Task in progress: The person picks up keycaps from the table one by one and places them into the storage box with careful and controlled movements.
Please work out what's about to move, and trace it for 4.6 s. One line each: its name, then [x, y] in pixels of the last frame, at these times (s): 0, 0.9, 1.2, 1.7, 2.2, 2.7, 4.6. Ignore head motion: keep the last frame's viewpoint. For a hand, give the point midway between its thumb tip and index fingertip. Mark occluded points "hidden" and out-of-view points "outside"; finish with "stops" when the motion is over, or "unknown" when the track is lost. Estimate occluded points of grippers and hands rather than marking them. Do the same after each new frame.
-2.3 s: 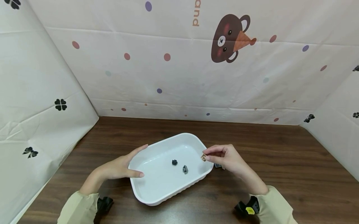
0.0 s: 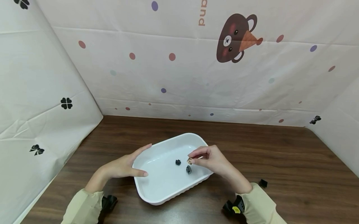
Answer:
beige keycap: [190, 161] [187, 182] stops
right hand: [191, 160] [188, 168] [186, 169] [185, 170] [186, 169] [187, 169] [212, 159]

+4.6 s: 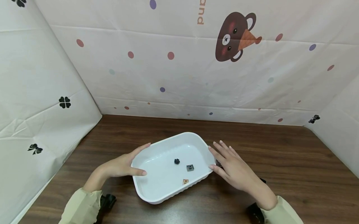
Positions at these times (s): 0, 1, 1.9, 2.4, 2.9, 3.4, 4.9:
right hand: [211, 158] [223, 152] [229, 150] [231, 151] [230, 156] [228, 161] [227, 167]

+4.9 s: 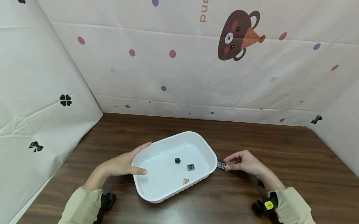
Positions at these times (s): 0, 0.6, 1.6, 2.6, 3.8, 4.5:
beige keycap: [227, 167] [228, 166] [228, 161] [224, 157] [209, 156] [201, 157]
right hand: [228, 167] [229, 164] [230, 159] [227, 154] [211, 154] [203, 155]

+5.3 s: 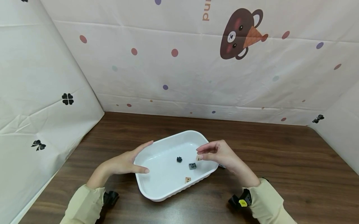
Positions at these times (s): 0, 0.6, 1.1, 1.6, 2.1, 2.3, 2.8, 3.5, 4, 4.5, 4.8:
beige keycap: [199, 157] [196, 160] [193, 162] [186, 174] stops
right hand: [199, 155] [195, 158] [192, 161] [191, 164] [190, 168] [190, 169] [191, 168] [194, 165] [200, 164] unknown

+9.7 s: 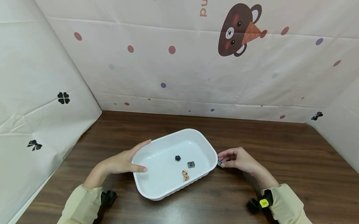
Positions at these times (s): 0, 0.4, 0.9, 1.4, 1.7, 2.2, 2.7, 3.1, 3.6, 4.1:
gray keycap: [220, 163] [222, 160] [223, 158] [220, 156] [215, 158] [211, 157] [205, 155] [200, 154] [198, 155] [193, 153]
right hand: [222, 163] [224, 159] [225, 156] [223, 155] [217, 157] [212, 157] [207, 154] [202, 154] [199, 155] [194, 153]

